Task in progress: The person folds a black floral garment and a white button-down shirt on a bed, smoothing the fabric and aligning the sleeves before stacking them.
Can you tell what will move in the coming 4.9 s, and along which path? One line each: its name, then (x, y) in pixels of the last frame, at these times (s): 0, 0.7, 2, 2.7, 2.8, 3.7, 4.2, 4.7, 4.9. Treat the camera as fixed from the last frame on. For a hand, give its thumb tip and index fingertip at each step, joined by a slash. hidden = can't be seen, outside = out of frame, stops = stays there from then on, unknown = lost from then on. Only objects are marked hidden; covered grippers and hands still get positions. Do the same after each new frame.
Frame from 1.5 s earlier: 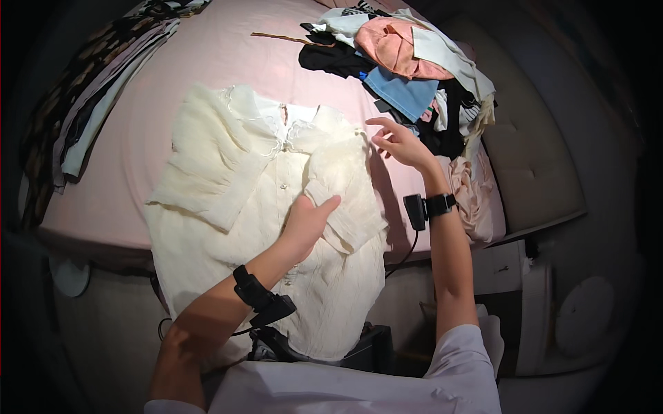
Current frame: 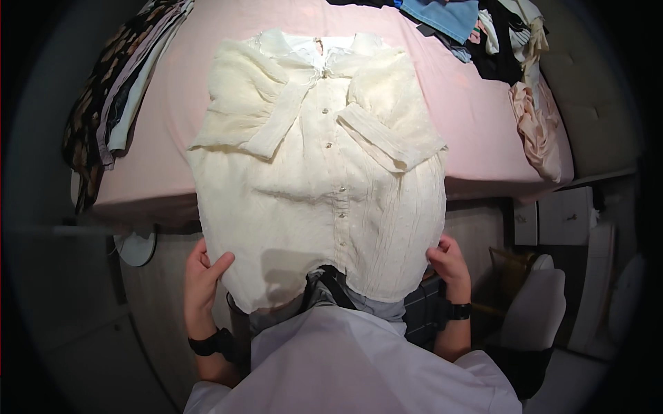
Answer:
cream white button-down blouse: (319, 176) (317, 169) (317, 169) (322, 177) (319, 179) (308, 87) (323, 92) stops
left hand: (227, 258)/(221, 241) (210, 240)/(200, 229) (199, 229)/(181, 216) (217, 297)/(215, 279) (209, 302)/(203, 280) (144, 61)/(192, 53) (228, 76)/(224, 53) (261, 146)/(246, 107) (239, 155)/(224, 119)
right hand: (429, 247)/(421, 233) (478, 172)/(479, 167) (489, 139)/(487, 138) (442, 271)/(437, 252) (447, 273)/(446, 252) (490, 65)/(442, 57) (469, 77)/(446, 58) (396, 134)/(403, 103) (423, 137)/(432, 112)

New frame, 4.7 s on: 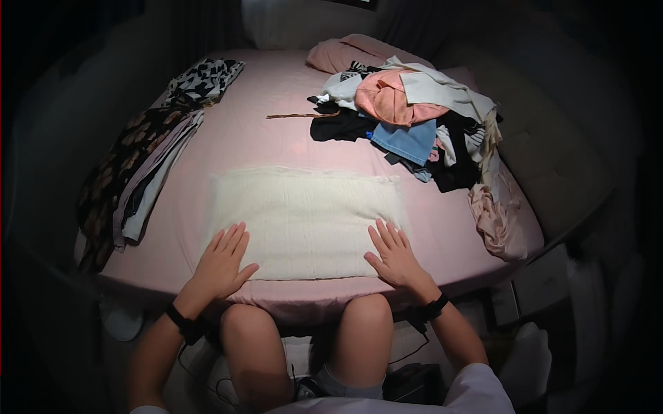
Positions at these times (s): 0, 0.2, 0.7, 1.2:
left hand: (255, 268)/(244, 233) (237, 273)/(226, 241) (256, 218)/(248, 197) (185, 259)/(183, 237)
right hand: (366, 258)/(372, 231) (389, 258)/(398, 234) (351, 223)/(364, 200) (397, 163)/(403, 151)

